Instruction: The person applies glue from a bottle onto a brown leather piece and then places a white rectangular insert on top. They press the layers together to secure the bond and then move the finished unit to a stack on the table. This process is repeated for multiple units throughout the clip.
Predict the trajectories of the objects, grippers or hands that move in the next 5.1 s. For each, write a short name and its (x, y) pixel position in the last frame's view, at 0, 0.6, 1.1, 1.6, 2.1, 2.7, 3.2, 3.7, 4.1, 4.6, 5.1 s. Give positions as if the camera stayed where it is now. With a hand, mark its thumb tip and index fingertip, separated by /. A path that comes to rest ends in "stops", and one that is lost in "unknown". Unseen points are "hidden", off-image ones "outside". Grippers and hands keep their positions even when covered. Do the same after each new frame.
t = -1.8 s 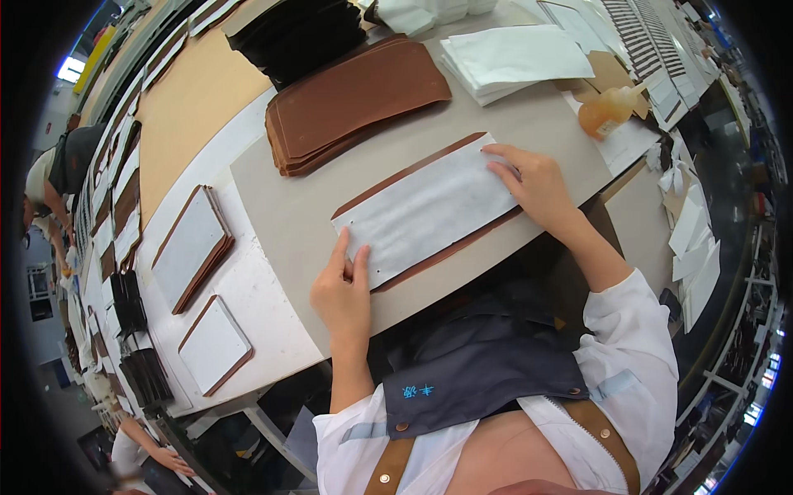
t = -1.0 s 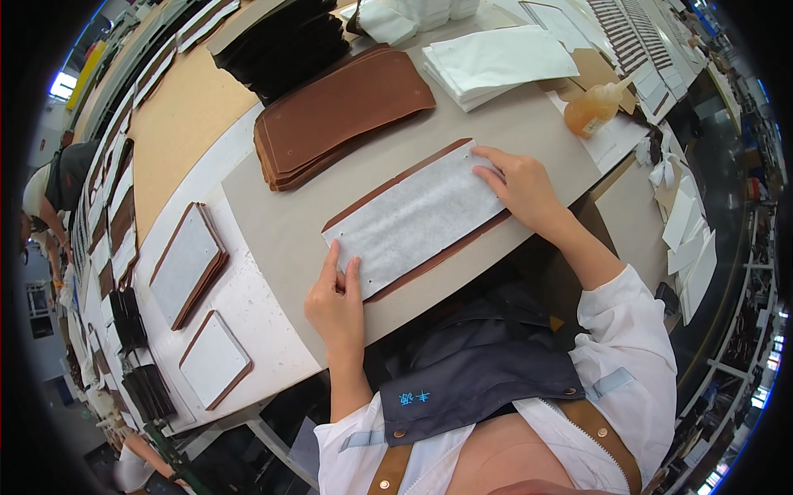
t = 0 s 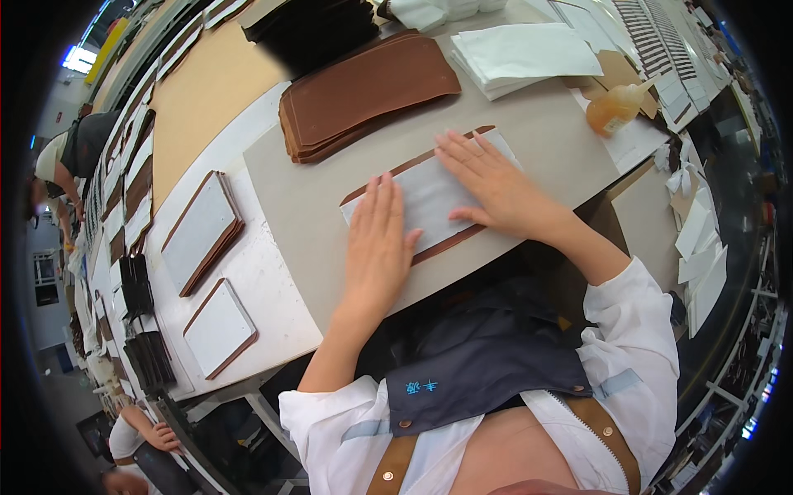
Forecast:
left hand: (413, 231)/(393, 184) (329, 233)/(307, 193) (386, 273)/(347, 222) (426, 267)/(379, 216) (343, 218)/(326, 196) (370, 264)/(358, 231) (415, 286)/(383, 238) (413, 287)/(382, 239) (414, 289)/(388, 243) (424, 291)/(394, 242) (516, 265)/(515, 213)
right hand: (454, 211)/(446, 151) (427, 245)/(415, 167) (405, 302)/(380, 225) (495, 209)/(508, 134) (523, 165)/(536, 116) (485, 267)/(473, 216) (488, 251)/(482, 203) (519, 214)/(524, 167) (503, 226)/(501, 164) (504, 212)/(523, 148) (524, 215)/(519, 171)

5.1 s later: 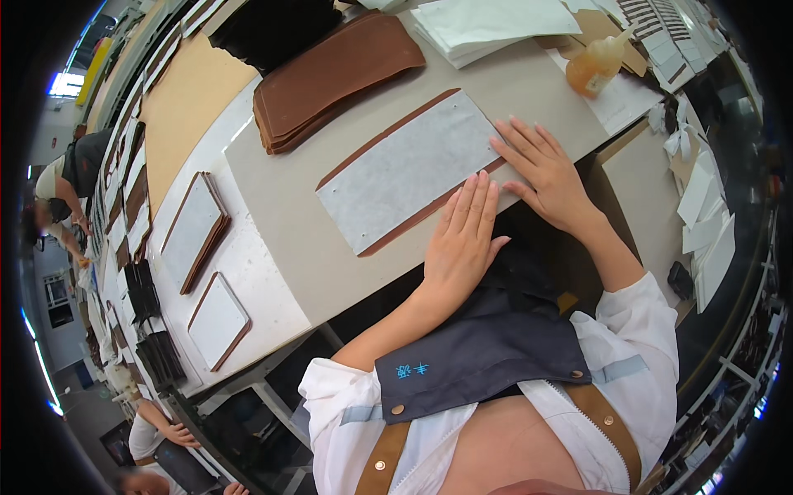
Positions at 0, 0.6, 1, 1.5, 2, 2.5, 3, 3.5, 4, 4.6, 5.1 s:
white rectangular insert: (410, 171) (410, 171) (410, 171) (410, 171) (411, 169) (410, 169) (199, 225) (194, 234) stops
brown leather piece: (411, 173) (411, 173) (411, 173) (411, 173) (412, 171) (411, 172) (200, 227) (196, 235) stops
brown leather piece: (338, 74) (338, 74) (338, 74) (338, 74) (338, 74) (338, 74) (338, 74) (338, 74) (338, 74) (343, 65) (357, 107)
left hand: (502, 238)/(493, 183) (507, 239)/(490, 180) (505, 236)/(474, 178) (421, 267)/(371, 225) (329, 191)/(318, 175) (332, 179)/(321, 176) (139, 236)/(141, 234) (159, 248)/(156, 251) (321, 109)/(309, 86) (335, 87)/(327, 86) (362, 143)/(351, 145)
right hand: (505, 184)/(495, 139) (499, 169)/(492, 122) (490, 148)/(489, 97) unknown

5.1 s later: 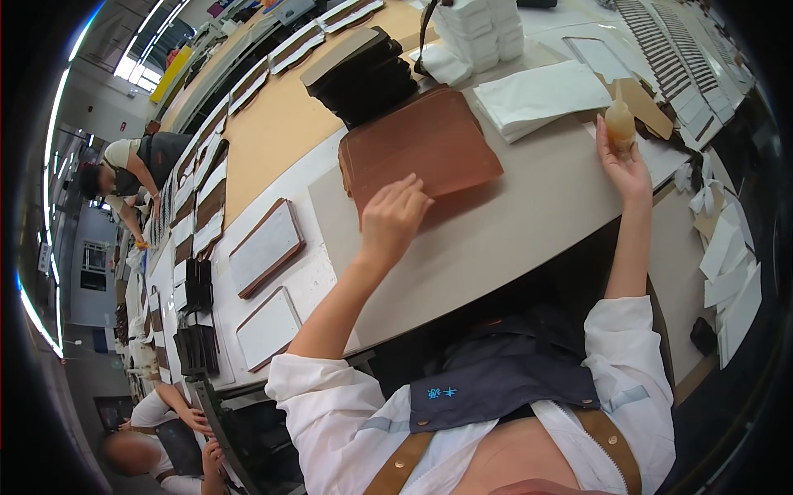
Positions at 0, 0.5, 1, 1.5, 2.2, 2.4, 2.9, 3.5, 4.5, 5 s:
brown leather piece: (428, 170) (462, 225) (463, 228) (462, 233) stops
amber glue bottle: (619, 126) (613, 152) (625, 159) (598, 168) (575, 171) (575, 171) (574, 174) (551, 184) (446, 222) (394, 240)
left hand: (429, 200)/(421, 200) (472, 268)/(465, 254) (495, 259)/(492, 212) (519, 227)/(513, 183) (342, 210)/(343, 197) (327, 214)/(332, 205) stops
right hand: (635, 138)/(606, 125) (624, 156)/(642, 132) (640, 163)/(648, 144) (603, 171)/(631, 149) (581, 167)/(606, 151) (582, 169)/(606, 151) (579, 173)/(607, 152) (556, 185)/(588, 157) (457, 234)/(482, 186) (409, 249)/(420, 196)

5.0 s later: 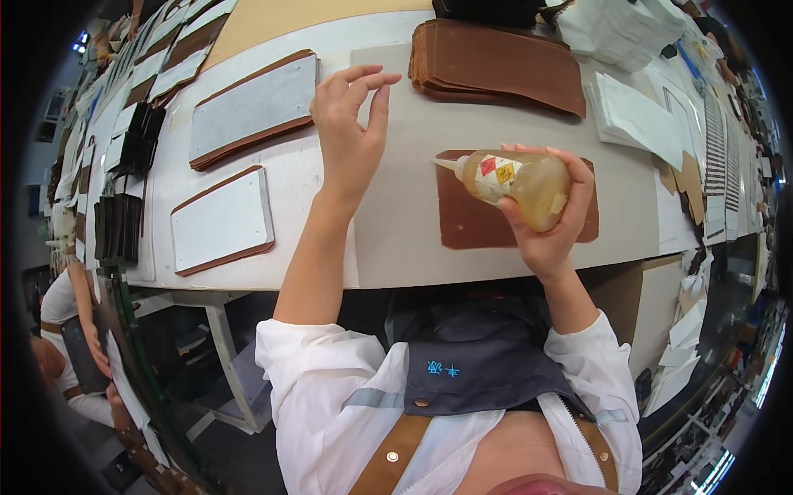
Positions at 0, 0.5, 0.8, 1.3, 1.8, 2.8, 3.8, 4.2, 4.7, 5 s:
amber glue bottle: (513, 183) (522, 130) (518, 137) (530, 196) (673, 159) (663, 178) (650, 283) (639, 287) (612, 294) (579, 295)
left hand: (385, 89)/(395, 82) (385, 90)/(395, 79) (384, 89)/(395, 79) (380, 90)/(391, 79) (375, 90)/(386, 81) (366, 92)/(377, 83) (360, 91)/(370, 81) (363, 91)/(371, 81) (368, 90)/(380, 81) (373, 90)/(384, 80)
right hand: (498, 196)/(555, 148) (535, 133)/(550, 92) (531, 142)/(543, 97) (556, 198)/(540, 143) (692, 160)/(679, 140) (665, 174)/(669, 151) (645, 288)/(663, 280) (626, 294)/(655, 290) (587, 306)/(629, 288) (550, 315)/(606, 285)

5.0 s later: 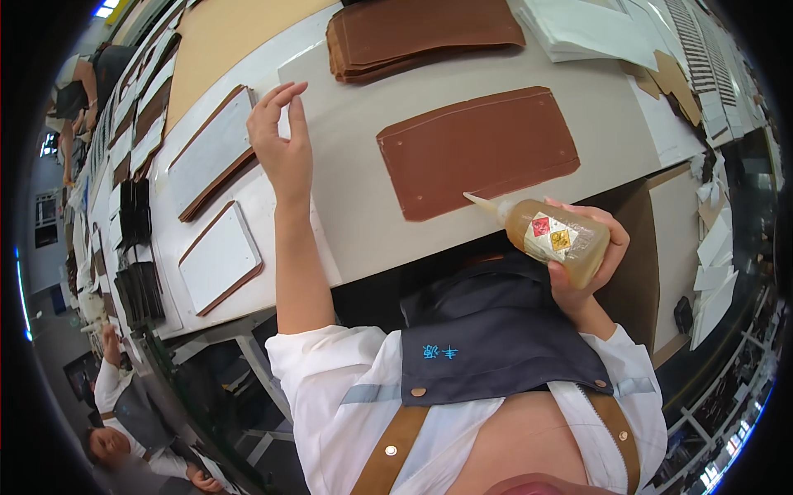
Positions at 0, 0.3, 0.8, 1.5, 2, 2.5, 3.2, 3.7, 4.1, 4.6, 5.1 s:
amber glue bottle: (553, 238) (503, 248) (657, 102) (670, 109) stops
white rectangular insert: (590, 27) (590, 27) (590, 27) (598, 30) (598, 27) (606, 2) hidden outside outside (486, 143) (487, 147)
left hand: (297, 100)/(305, 87) (298, 97)/(304, 85) (298, 100)/(305, 87) (338, 91)/(349, 81) (543, 48)/(555, 27) (538, 50)/(547, 40) unknown
right hand: (540, 264)/(597, 217) (484, 282)/(541, 222) (678, 116)/(644, 84) (566, 48)/(564, 38) (564, 31)/(569, 35) unknown

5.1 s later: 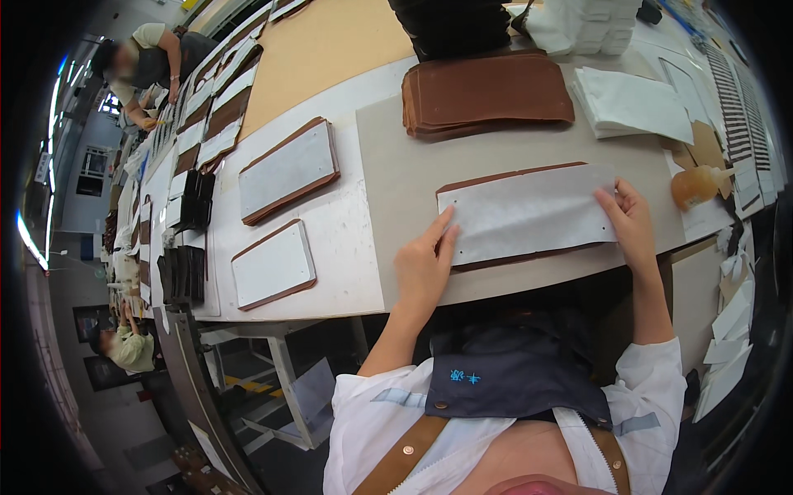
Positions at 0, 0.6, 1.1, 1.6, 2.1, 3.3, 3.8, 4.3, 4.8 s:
left hand: (455, 229)/(450, 210) (456, 230)/(445, 209) (455, 232)/(444, 208) (454, 233)/(442, 209) (456, 234)/(443, 210) (449, 235)/(436, 210) (449, 236)/(436, 209) (441, 231)/(429, 202) (578, 262)/(566, 195)
right hand: (599, 190)/(593, 187) (595, 186)/(589, 186) (594, 189)/(592, 188) (597, 187)/(599, 186) (594, 185)/(598, 180) (586, 194)/(589, 179) (592, 205)/(589, 179) (602, 201)/(598, 175) (616, 239)/(618, 229)

